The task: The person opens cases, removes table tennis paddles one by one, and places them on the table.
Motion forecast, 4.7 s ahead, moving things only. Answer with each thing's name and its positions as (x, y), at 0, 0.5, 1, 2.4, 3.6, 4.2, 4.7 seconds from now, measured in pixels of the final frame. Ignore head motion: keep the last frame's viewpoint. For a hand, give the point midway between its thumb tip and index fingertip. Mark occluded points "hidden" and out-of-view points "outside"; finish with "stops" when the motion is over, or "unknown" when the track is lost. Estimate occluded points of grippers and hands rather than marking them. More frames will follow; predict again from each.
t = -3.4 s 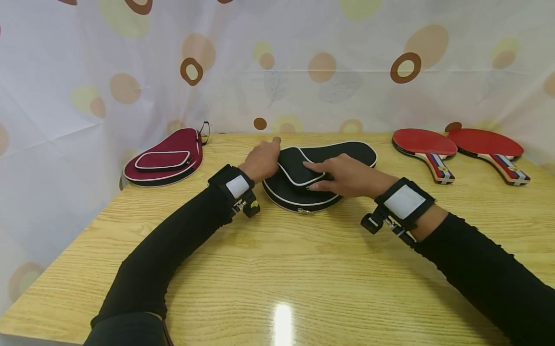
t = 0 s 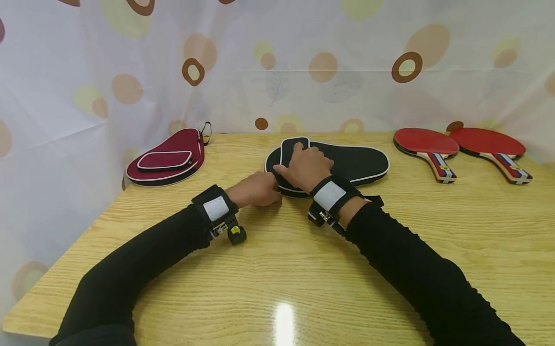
right hand: (294, 158) (294, 160) (295, 159) (300, 160) (304, 162) (306, 163) (308, 165)

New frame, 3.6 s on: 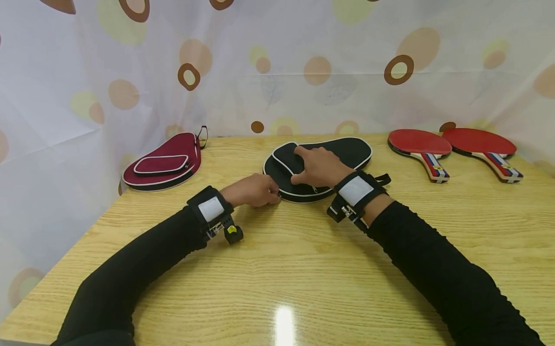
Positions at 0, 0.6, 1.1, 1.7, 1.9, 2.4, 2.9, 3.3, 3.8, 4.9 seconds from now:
right hand: (300, 164) (302, 166) (304, 167) (309, 170) (310, 170) (312, 170) (318, 170) (319, 170) (310, 172) (305, 169)

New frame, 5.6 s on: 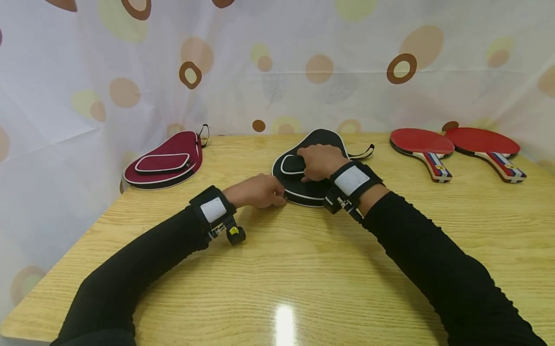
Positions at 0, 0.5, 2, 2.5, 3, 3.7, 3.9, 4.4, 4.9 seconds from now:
black paddle case with white piping: (314, 168) (314, 168) (308, 170) (307, 171) (306, 171) (305, 172) stops
right hand: (305, 166) (305, 167) (316, 167) (318, 169) (301, 175) (304, 185) (307, 186) (310, 182) (318, 180)

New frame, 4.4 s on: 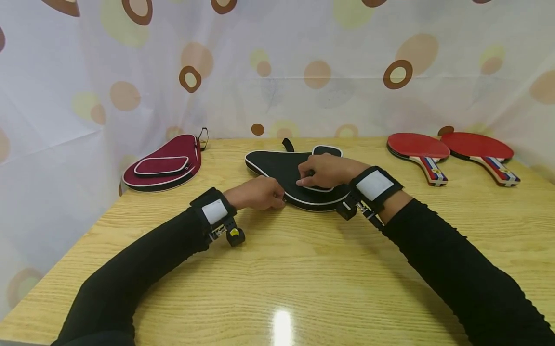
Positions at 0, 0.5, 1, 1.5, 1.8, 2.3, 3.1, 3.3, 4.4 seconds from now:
black paddle case with white piping: (301, 176) (300, 176) (302, 176) (303, 176) (304, 175) (306, 175) (310, 175) (312, 175) (317, 173)
right hand: (308, 185) (316, 183) (312, 173) (317, 164) (318, 166) (320, 169) (327, 169) (328, 169) (335, 168)

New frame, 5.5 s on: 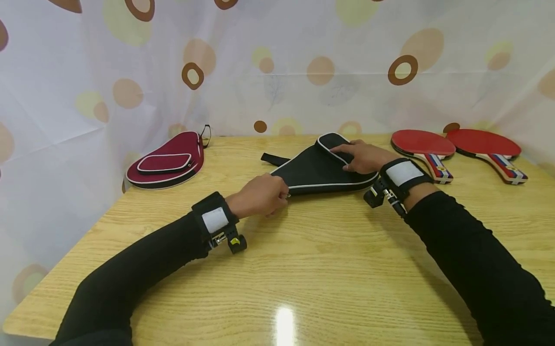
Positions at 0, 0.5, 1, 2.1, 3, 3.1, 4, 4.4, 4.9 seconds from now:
black paddle case with white piping: (323, 168) (323, 167) (322, 166) (323, 163) (321, 162) (321, 162) (318, 161) stops
left hand: (287, 202) (287, 203) (291, 204) (302, 213) (298, 214) stops
right hand: (341, 160) (342, 157) (340, 154) (305, 175) stops

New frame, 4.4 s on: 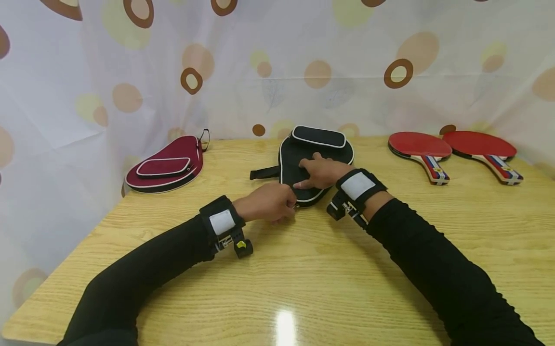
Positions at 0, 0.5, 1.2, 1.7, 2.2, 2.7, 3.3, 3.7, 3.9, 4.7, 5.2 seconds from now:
left hand: (295, 213) (295, 213) (294, 213) (294, 213) (292, 213) (291, 212) (292, 211) (291, 209) (291, 209) (290, 206) (288, 202)

